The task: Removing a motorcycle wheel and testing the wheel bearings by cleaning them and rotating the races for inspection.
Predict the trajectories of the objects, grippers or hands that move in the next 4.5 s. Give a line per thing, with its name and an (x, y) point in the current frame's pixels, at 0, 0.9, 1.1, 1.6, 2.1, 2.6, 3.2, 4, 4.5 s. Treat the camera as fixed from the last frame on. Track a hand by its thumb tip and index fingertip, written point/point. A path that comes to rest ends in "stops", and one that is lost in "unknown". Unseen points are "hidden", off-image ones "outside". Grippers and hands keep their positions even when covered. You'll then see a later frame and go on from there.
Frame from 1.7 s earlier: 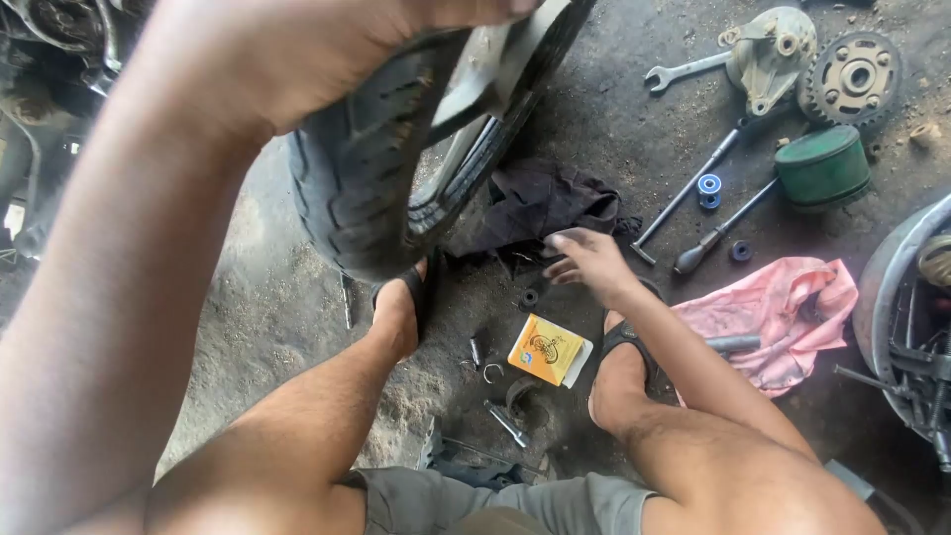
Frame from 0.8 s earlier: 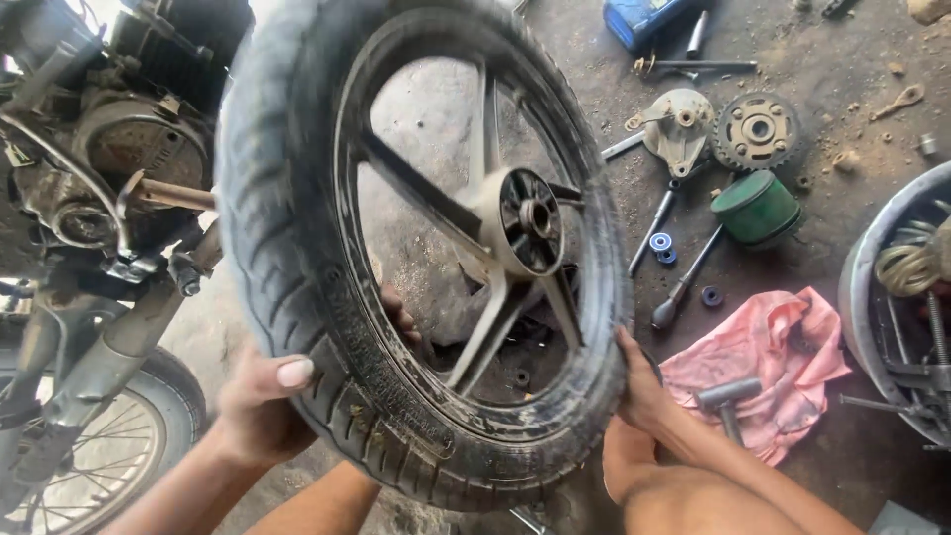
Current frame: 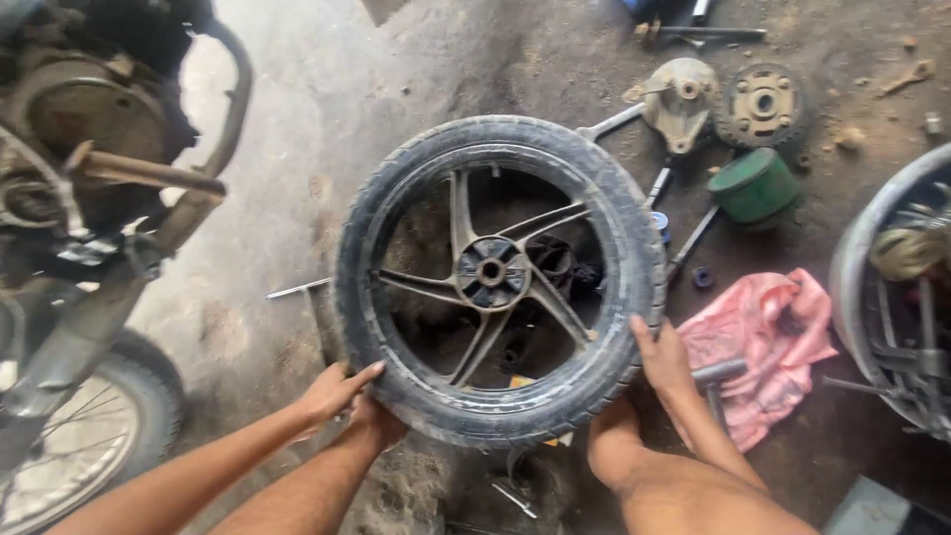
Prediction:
green grease jar: (752, 186) (668, 232) (556, 306) (497, 308) (537, 318) (530, 310) (623, 305) (637, 313) (639, 289)
dark green ribbed jar lid: hidden hidden (577, 311) (703, 273) (710, 281) stops
left hand: (383, 371)/(372, 388) (530, 356)/(550, 266) (556, 374)/(569, 252) (476, 262)/(501, 285) (519, 263)/(560, 292) (523, 249)/(581, 280) (586, 276)/(640, 253) (610, 308)/(655, 260) (617, 250)/(647, 250)
right hand: (635, 316)/(642, 319) (659, 295)/(735, 207) (584, 335)/(586, 275) (707, 282)/(742, 248) (679, 340)/(680, 291) (599, 384)/(603, 309) (617, 413)/(630, 356) (614, 370)/(625, 389) (656, 348)/(647, 330)

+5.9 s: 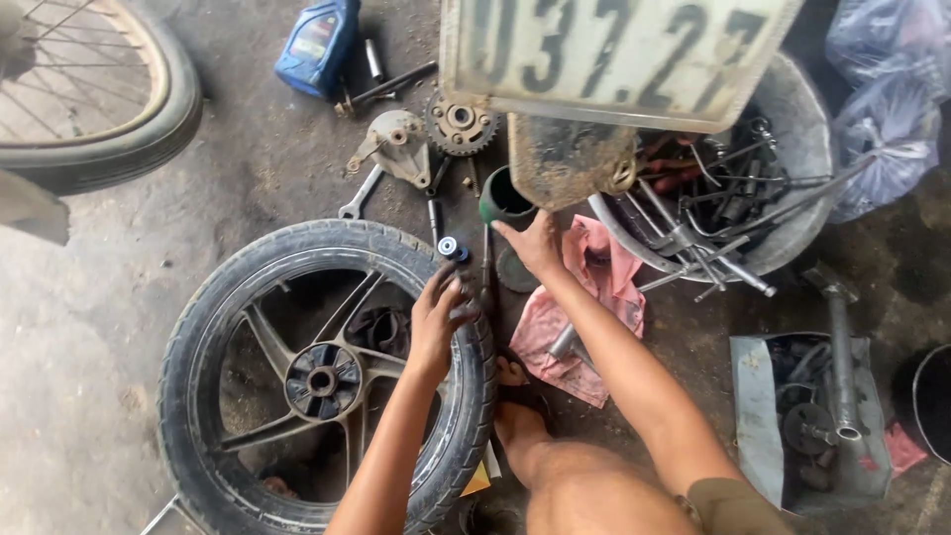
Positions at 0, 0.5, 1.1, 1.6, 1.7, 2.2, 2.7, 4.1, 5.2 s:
pink rag: (588, 309) (589, 315) (606, 339) (601, 343) (599, 342) (604, 350) (588, 364) (549, 339) (549, 339)
air blow gun with coiled hose: (613, 163) (613, 163) (613, 163) (613, 163) (613, 163) (613, 163) (613, 163) (733, 143) (740, 139)
left hand: (459, 280)/(453, 264) (532, 368)/(539, 359) (598, 354)/(594, 361) (583, 355)/(583, 345) (585, 357)/(587, 356) (605, 359)/(593, 357) (606, 380)/(590, 365) (564, 399)/(561, 375) (508, 349)/(510, 333)
right hand: (500, 226)/(543, 195) (587, 310)/(591, 311) (585, 369)/(588, 368) (572, 363)/(585, 365) (575, 366)/(585, 358) (596, 372)/(593, 357) (708, 341)/(706, 334) (816, 164)/(788, 162) (621, 189)/(619, 199)

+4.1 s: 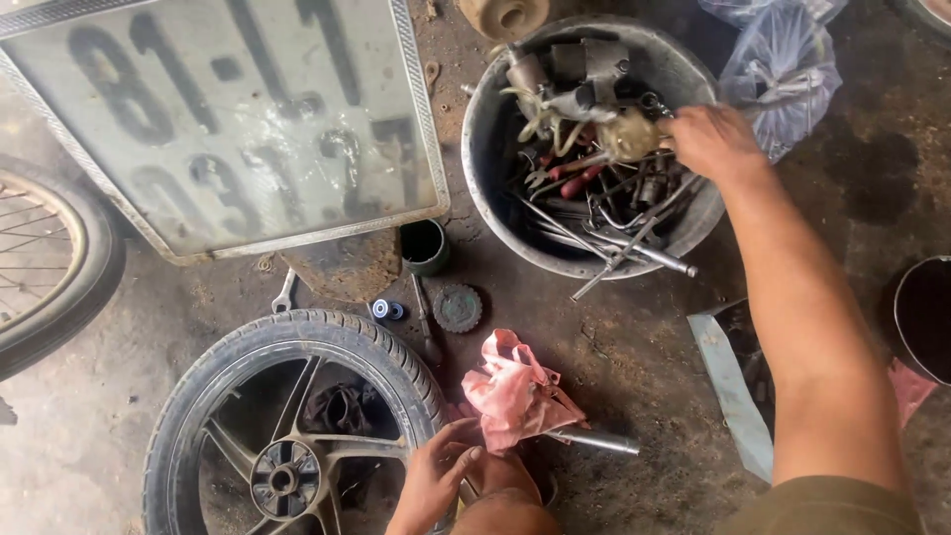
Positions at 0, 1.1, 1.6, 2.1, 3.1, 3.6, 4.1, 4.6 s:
ball bearing with blue seal: (380, 308) (380, 308) hidden hidden (303, 466) (303, 466) (303, 468) (276, 491)
hacksaw blade: (642, 230) hidden hidden hidden (367, 439) (369, 436) (388, 428) (347, 438)
left hand: (483, 450)/(482, 423) (418, 414)/(419, 396) (382, 303)/(387, 302) (386, 302)/(391, 303) (301, 487)/(280, 462) (303, 487)/(283, 463) (303, 486)/(278, 469) (269, 522)/(247, 488)
right hand: (687, 137)/(664, 140) (516, 211)/(519, 220) (543, 223)/(545, 224) (479, 344)/(490, 333) (265, 488)/(258, 486) (270, 489)/(264, 485) (283, 487)/(279, 483) (251, 502)/(247, 495)

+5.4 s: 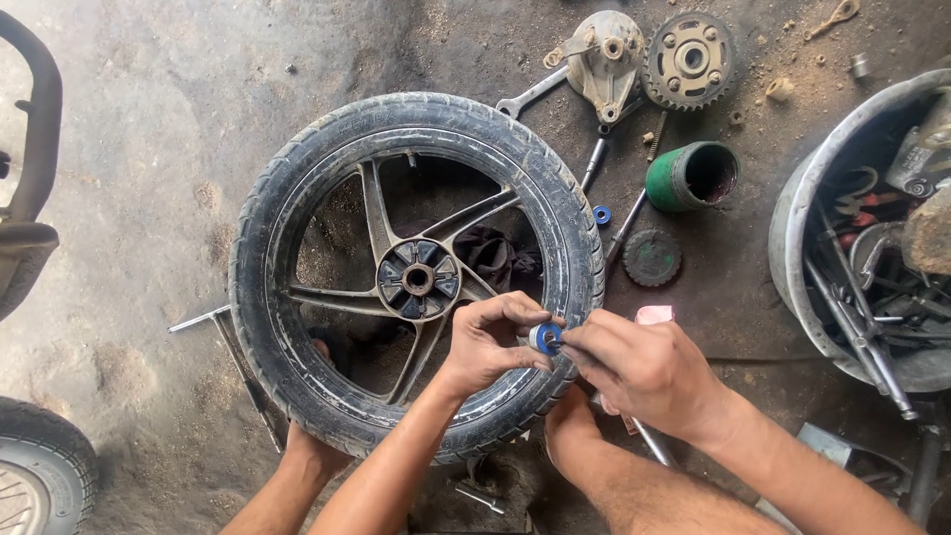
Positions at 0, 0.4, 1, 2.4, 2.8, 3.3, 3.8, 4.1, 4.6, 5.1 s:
ball bearing with blue seal: (545, 339) (549, 349) (557, 356) (557, 326) (566, 322) (571, 323) (569, 325) (574, 330) (587, 338) (596, 334)
blue bearing seal ring: hidden hidden hidden (669, 241) (661, 258) stops
hacksaw blade: (725, 361) (729, 369) (735, 371) (703, 294) (696, 299) (708, 290) stops
left hand: (548, 366)/(543, 318) (559, 377)/(554, 328) (554, 377)/(560, 333) (562, 349)/(550, 309) (573, 345)/(558, 304) (573, 344)/(562, 303) (575, 349)/(562, 309) (581, 353)/(569, 314) (591, 362)/(581, 323) (602, 358)/(593, 318)
right hand: (566, 354)/(568, 333) (567, 353)/(565, 358) (570, 362)/(574, 353) (681, 240)/(683, 243) (670, 256)/(680, 261) (719, 243)/(770, 217) (693, 211)/(703, 205) (690, 199)/(690, 196) (709, 233)/(710, 185) (725, 218)/(729, 189)

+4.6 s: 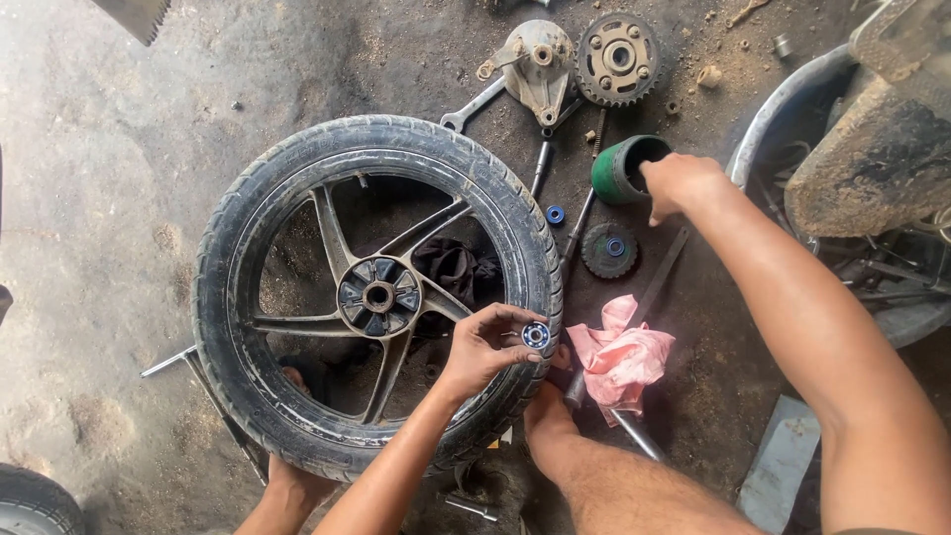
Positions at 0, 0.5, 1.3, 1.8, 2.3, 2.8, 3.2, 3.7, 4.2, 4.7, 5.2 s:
ball bearing with blue seal: (535, 334) (541, 329) (532, 317) (531, 309) (535, 310) (527, 305) (512, 307) stops
left hand: (541, 357)/(528, 320) (549, 351)/(537, 314) (539, 339)/(528, 302) (538, 331)/(529, 296) (541, 330)/(532, 296) (533, 323)/(524, 292) (521, 330)/(499, 276) (519, 338)/(500, 295) (519, 332)/(504, 292) (517, 322)/(503, 285) (521, 319)/(506, 282)
right hand: (653, 218)/(649, 172) (661, 203)/(663, 175) (610, 178)/(640, 167) (609, 175)/(636, 175) (609, 172)/(638, 170) (620, 183)/(644, 156) (615, 264)/(615, 226) (547, 347)/(536, 312) (553, 323)/(526, 306) (556, 328)/(535, 299) (556, 349)/(537, 311)

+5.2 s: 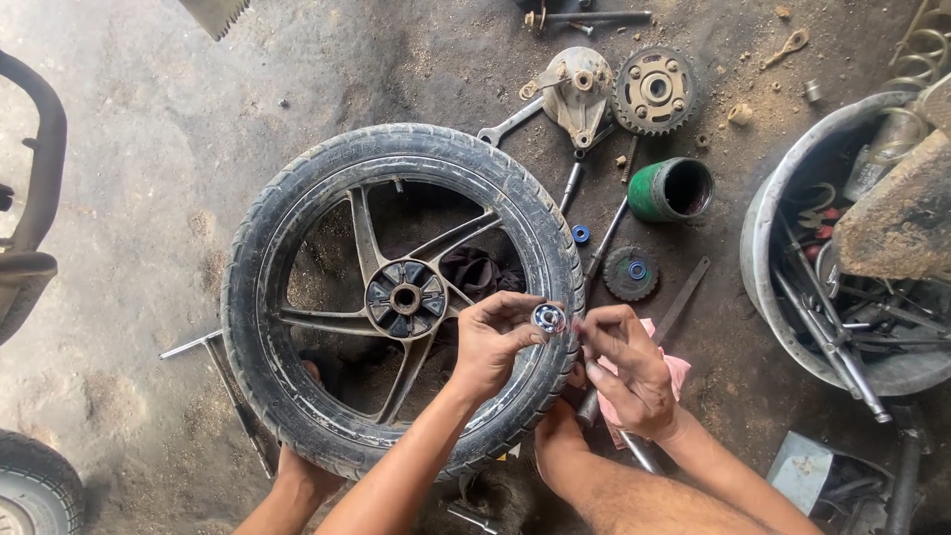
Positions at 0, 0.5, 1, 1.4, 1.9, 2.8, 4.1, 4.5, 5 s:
ball bearing with blue seal: (547, 318) (549, 319) (551, 319) (547, 315) (556, 316) (553, 317) (538, 319) (517, 296) (549, 313)
left hand: (556, 332)/(542, 295) (551, 328)/(543, 298) (549, 328)/(544, 299) (554, 330)/(534, 302) (543, 312)/(555, 297) (546, 323)/(548, 298) (549, 333)/(524, 323) (532, 299)/(505, 300) (563, 320)/(534, 313)
right hand: (590, 364)/(575, 325) (583, 357)/(570, 319) (587, 349)/(571, 310) (586, 363)/(564, 326) (582, 346)/(566, 296) (591, 351)/(567, 311) (555, 399)/(555, 316) (579, 346)/(573, 300) (655, 173)/(665, 185)

